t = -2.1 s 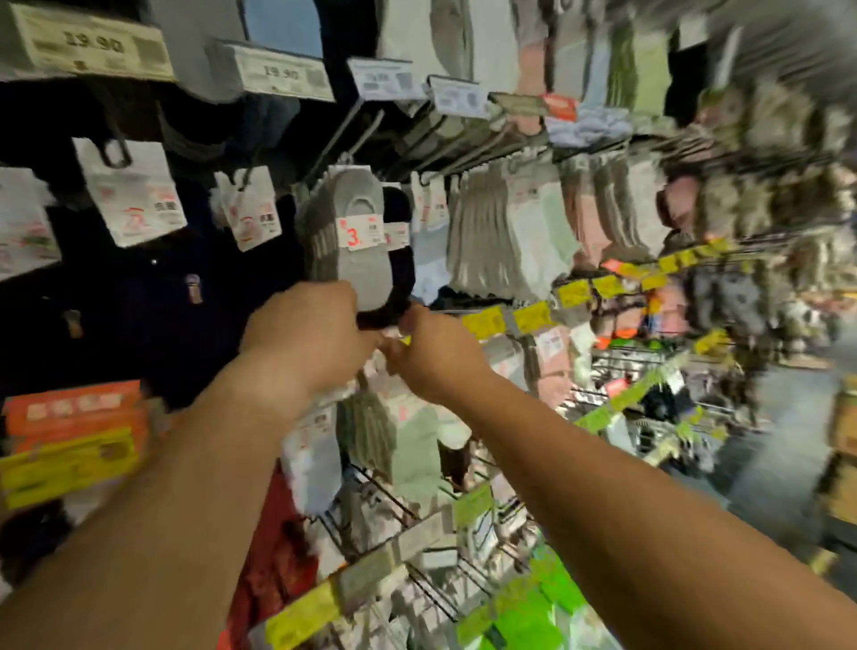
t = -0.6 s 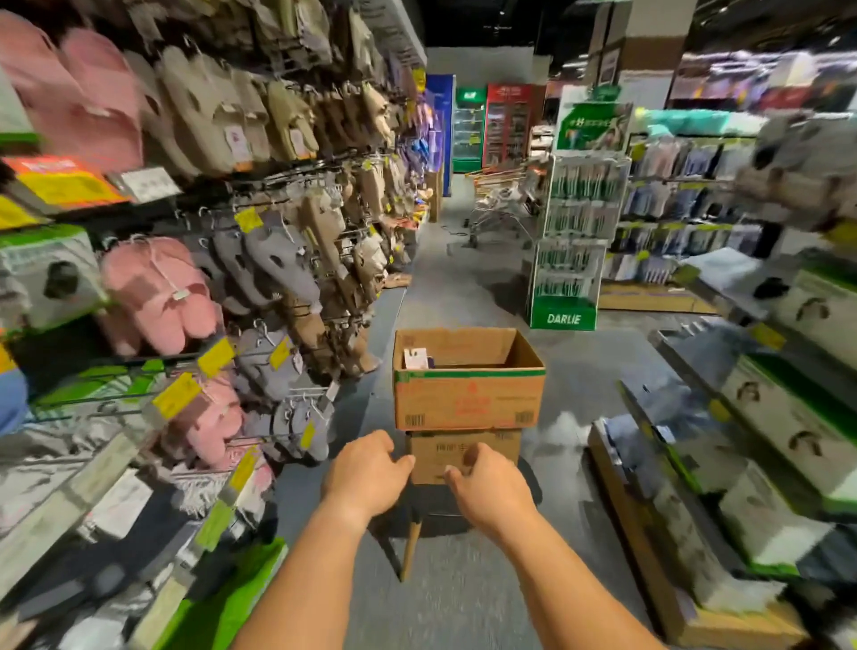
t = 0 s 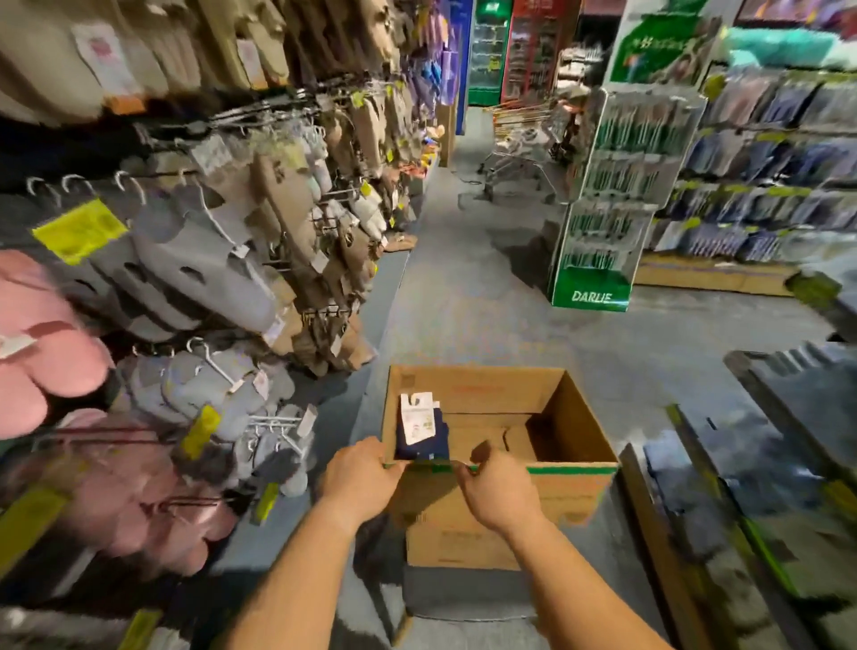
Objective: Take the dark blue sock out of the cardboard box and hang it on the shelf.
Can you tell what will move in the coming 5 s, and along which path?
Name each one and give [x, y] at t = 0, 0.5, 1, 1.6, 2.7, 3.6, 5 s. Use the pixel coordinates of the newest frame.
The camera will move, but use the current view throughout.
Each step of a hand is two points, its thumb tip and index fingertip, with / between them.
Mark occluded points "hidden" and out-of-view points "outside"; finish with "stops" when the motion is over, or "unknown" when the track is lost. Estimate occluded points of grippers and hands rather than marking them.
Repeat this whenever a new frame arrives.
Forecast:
dark blue socks with white tag: [422, 436] [422, 436] [421, 439] [422, 440] [420, 381] outside hidden
left hand: [401, 457]/[383, 462] [401, 414]/[379, 413] [410, 416]/[388, 419] [411, 414]/[387, 416] [398, 351]/[396, 354] outside unknown
right hand: [456, 461]/[470, 458] [431, 424]/[441, 428] [410, 430]/[426, 420] [408, 438]/[427, 430] [417, 362]/[430, 339] outside unknown

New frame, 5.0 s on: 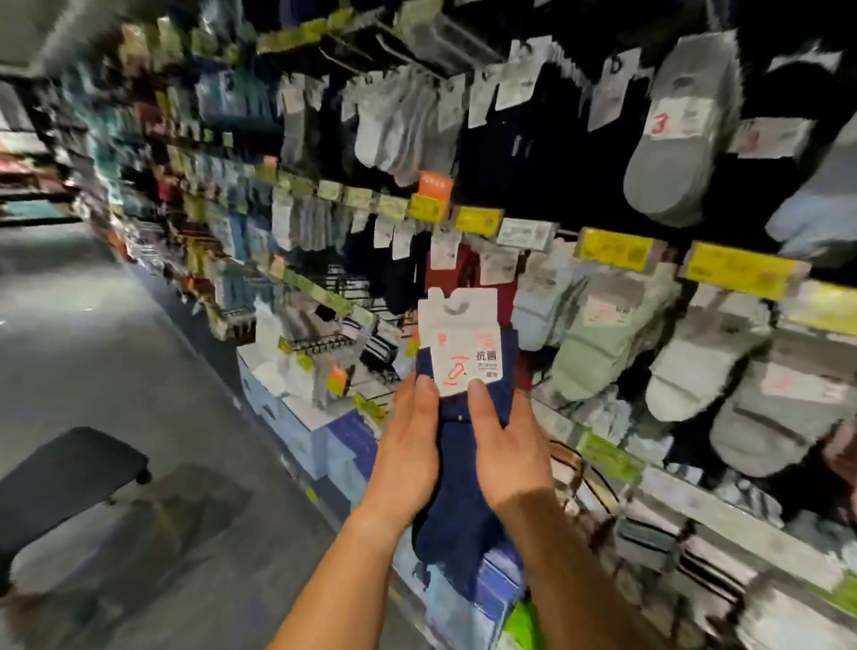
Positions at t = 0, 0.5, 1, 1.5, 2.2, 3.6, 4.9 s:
dark blue socks with white tag: [461, 445] [394, 327] [389, 270] [396, 224] [463, 100] [461, 109] hidden
dark blue socks with white tag: hidden hidden [371, 266] [385, 233] [413, 217] [440, 213] [468, 122]
left hand: [427, 375]/[444, 357] [380, 284]/[407, 285] [376, 235]/[389, 231] [381, 198]/[389, 188] [402, 174]/[410, 167] [406, 173]/[412, 165] [400, 163]/[408, 157]
right hand: [473, 382]/[474, 387] [404, 293]/[402, 297] [392, 248]/[410, 246] [409, 199]/[413, 202] [469, 58]/[473, 64] [453, 164]/[453, 168] [470, 82]/[503, 80]

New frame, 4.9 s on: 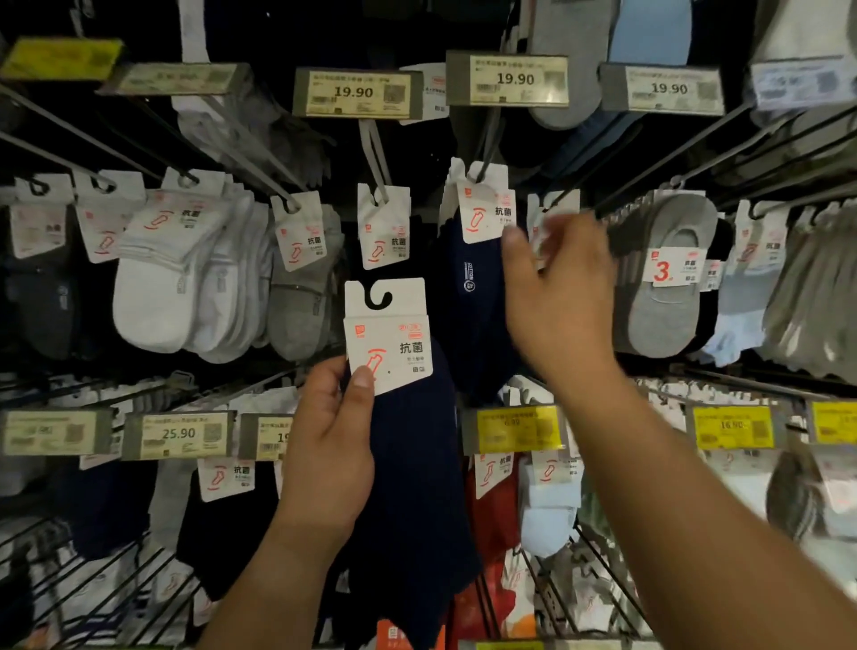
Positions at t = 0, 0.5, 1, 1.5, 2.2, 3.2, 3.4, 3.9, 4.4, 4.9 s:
dark blue socks with white tag: [402, 456] [490, 311] [489, 292] [472, 287] hidden hidden hidden hidden hidden hidden
left hand: [362, 366]/[376, 351] [473, 209]/[472, 231] [471, 177]/[473, 200] [473, 275]/[433, 252] unknown
right hand: [509, 225]/[539, 224] [523, 201]/[512, 222] [518, 172]/[505, 197] [482, 254]/[517, 251] unknown

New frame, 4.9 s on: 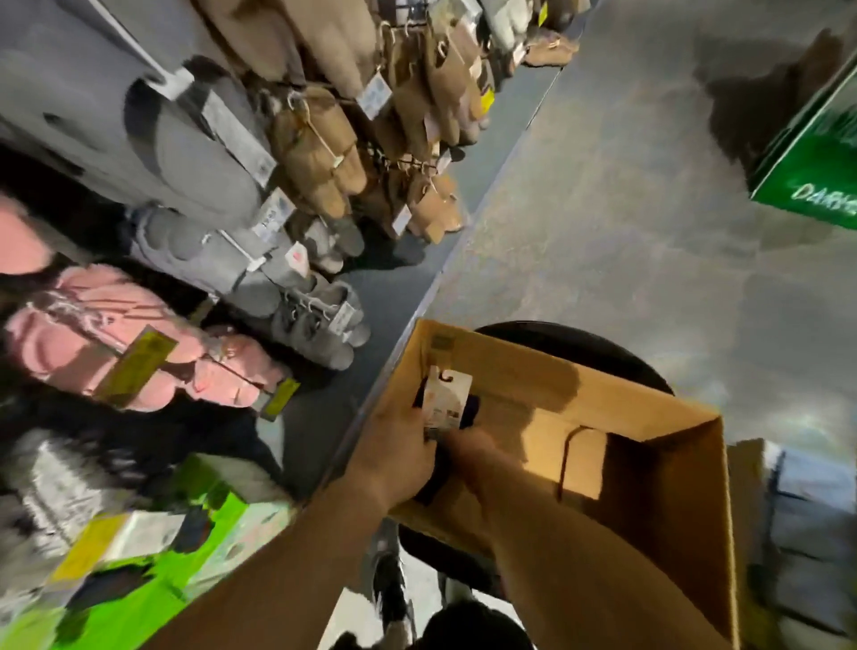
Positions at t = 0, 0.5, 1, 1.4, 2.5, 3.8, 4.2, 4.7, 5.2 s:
dark blue socks with white tag: [439, 436] [442, 425] [381, 357] outside hidden hidden hidden hidden hidden
left hand: [436, 434]/[434, 417] [443, 423]/[434, 412] [355, 318]/[356, 325] outside unknown
right hand: [430, 429]/[440, 429] [433, 424]/[438, 411] [382, 319]/[384, 317] outside unknown

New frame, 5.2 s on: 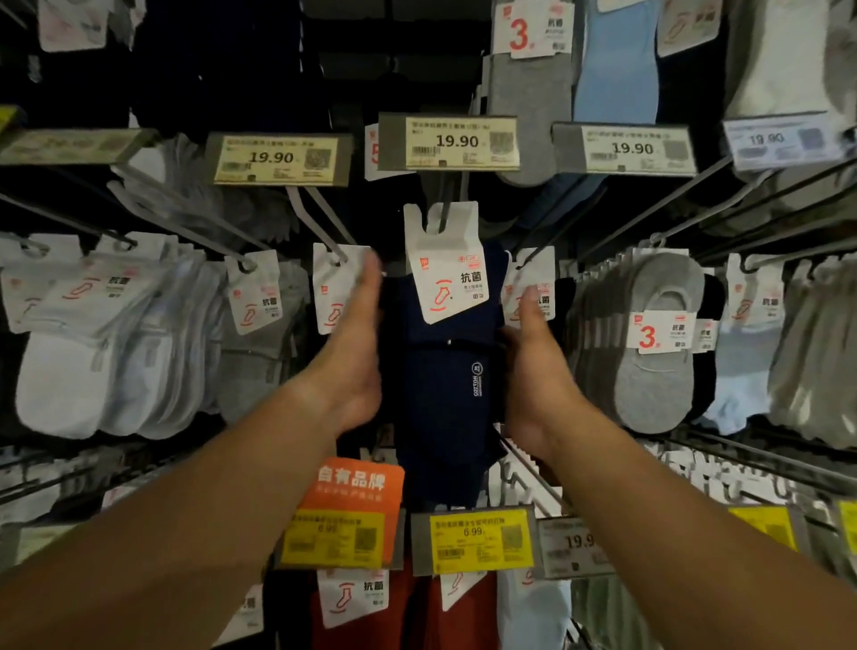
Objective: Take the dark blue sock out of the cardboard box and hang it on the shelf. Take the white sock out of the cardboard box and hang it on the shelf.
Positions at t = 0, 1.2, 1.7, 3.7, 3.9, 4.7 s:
dark blue socks with white tag: [449, 348] [433, 355] [460, 372] hidden hidden hidden
left hand: [383, 256]/[439, 291] [384, 310]/[410, 318] outside unknown
right hand: [519, 292]/[463, 317] [502, 325]/[488, 366] outside unknown

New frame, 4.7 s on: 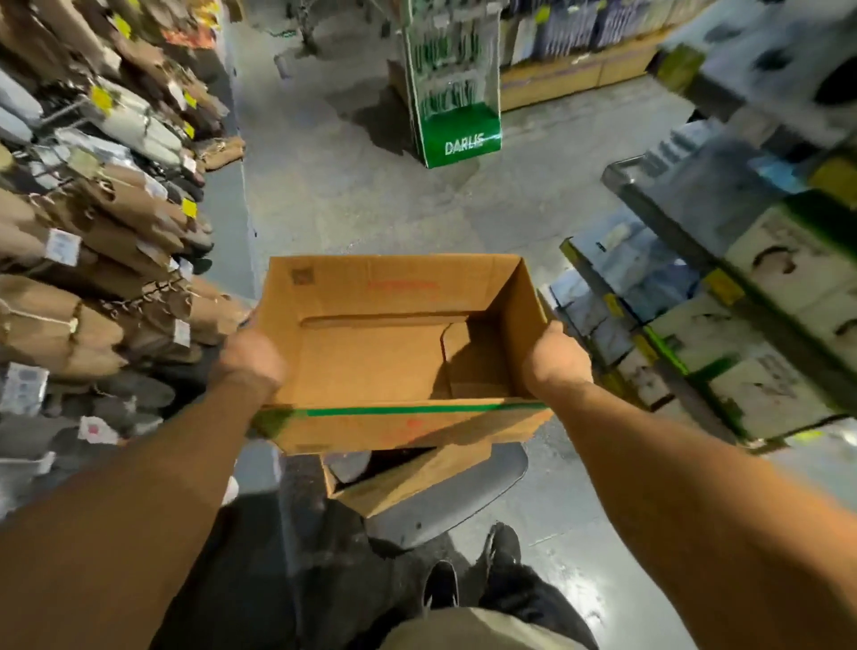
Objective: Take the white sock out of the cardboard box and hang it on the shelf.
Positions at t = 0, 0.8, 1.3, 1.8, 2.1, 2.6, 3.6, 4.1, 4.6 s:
cardboard box with green tape: [402, 355] outside [743, 588] [716, 580] [748, 590] [748, 590] hidden hidden hidden
left hand: [266, 360]/[257, 356] [714, 458]/[699, 437] [633, 503]/[628, 492] [627, 512]/[624, 502] [650, 495]/[639, 484] [675, 389]/[639, 379] [435, 389]/[422, 399] [450, 396]/[444, 400] [456, 387]/[456, 395]
right hand: [547, 350]/[551, 335] outside outside outside [771, 613]/[791, 625] outside [483, 387]/[484, 374] [474, 403]/[454, 384] [476, 391]/[454, 378]

